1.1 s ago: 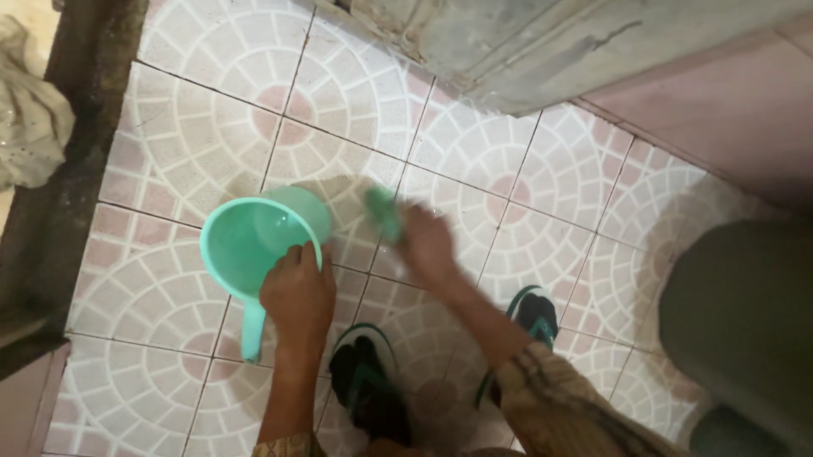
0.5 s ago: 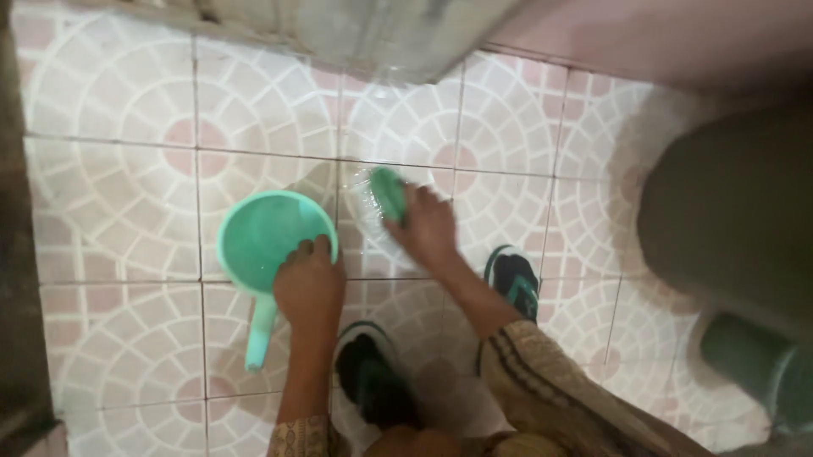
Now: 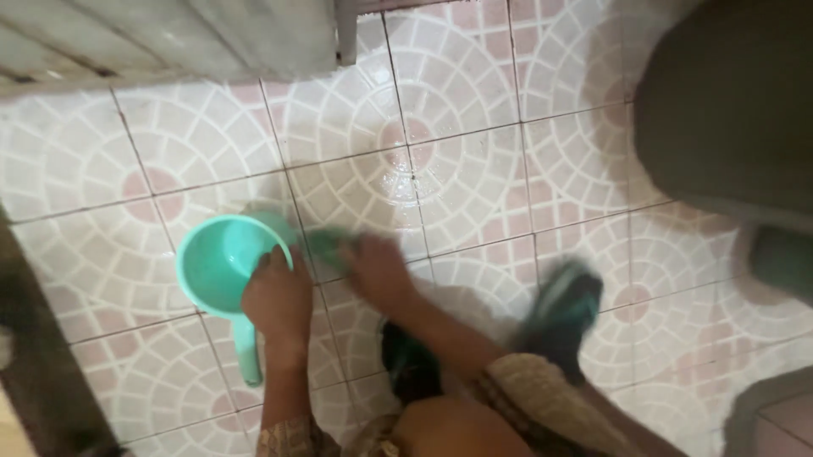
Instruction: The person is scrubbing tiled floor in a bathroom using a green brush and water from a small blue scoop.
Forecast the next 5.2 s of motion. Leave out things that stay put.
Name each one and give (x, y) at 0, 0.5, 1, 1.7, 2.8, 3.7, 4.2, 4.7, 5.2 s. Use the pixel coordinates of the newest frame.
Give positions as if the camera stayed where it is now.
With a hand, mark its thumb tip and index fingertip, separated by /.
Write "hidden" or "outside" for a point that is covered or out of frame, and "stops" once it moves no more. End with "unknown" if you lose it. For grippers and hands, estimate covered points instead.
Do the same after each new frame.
turquoise plastic water scoop: (236, 267) (242, 274) (359, 227) (436, 207) (440, 215) (447, 213) (448, 214) (448, 214) (465, 216)
green scrub brush: (330, 248) (377, 190) (575, 153) (537, 212) (633, 244) (546, 252) (529, 268) (513, 268) (558, 244)
left hand: (296, 248)/(287, 265) (297, 249)/(290, 264) (412, 235)/(399, 245) (475, 236)/(465, 234) (479, 243)/(467, 242) (484, 236)/(467, 237) (484, 237)/(468, 237) (487, 237)/(469, 237) (490, 253)/(484, 247)
right hand: (361, 266)/(355, 239) (394, 214)/(399, 196) (547, 174)/(580, 156) (530, 238)/(543, 213) (607, 267)/(640, 244) (553, 280)/(560, 245) (535, 289)/(538, 256) (530, 284)/(533, 257) (567, 266)/(585, 246)

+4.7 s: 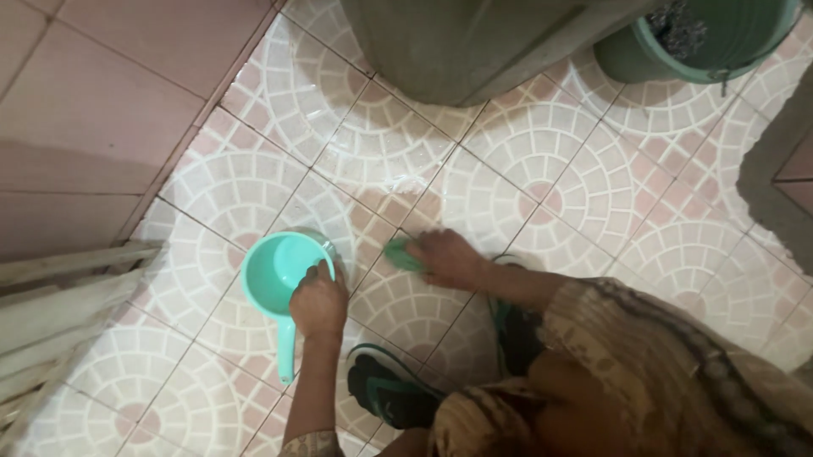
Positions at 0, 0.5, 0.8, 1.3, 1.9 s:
turquoise plastic water scoop: (288, 275) (305, 264) (352, 239) (334, 214) (334, 214)
green scrub brush: (404, 254) (423, 205) (526, 125) (421, 207) (457, 182)
left hand: (337, 263)/(327, 273) (354, 269)/(345, 269) (392, 257)/(383, 257) (381, 227)/(369, 229) (380, 227)/(368, 231)
right hand: (429, 253)/(412, 232) (445, 215)/(446, 188) (505, 157)/(531, 133) (437, 224)/(439, 201) (465, 207)/(461, 177)

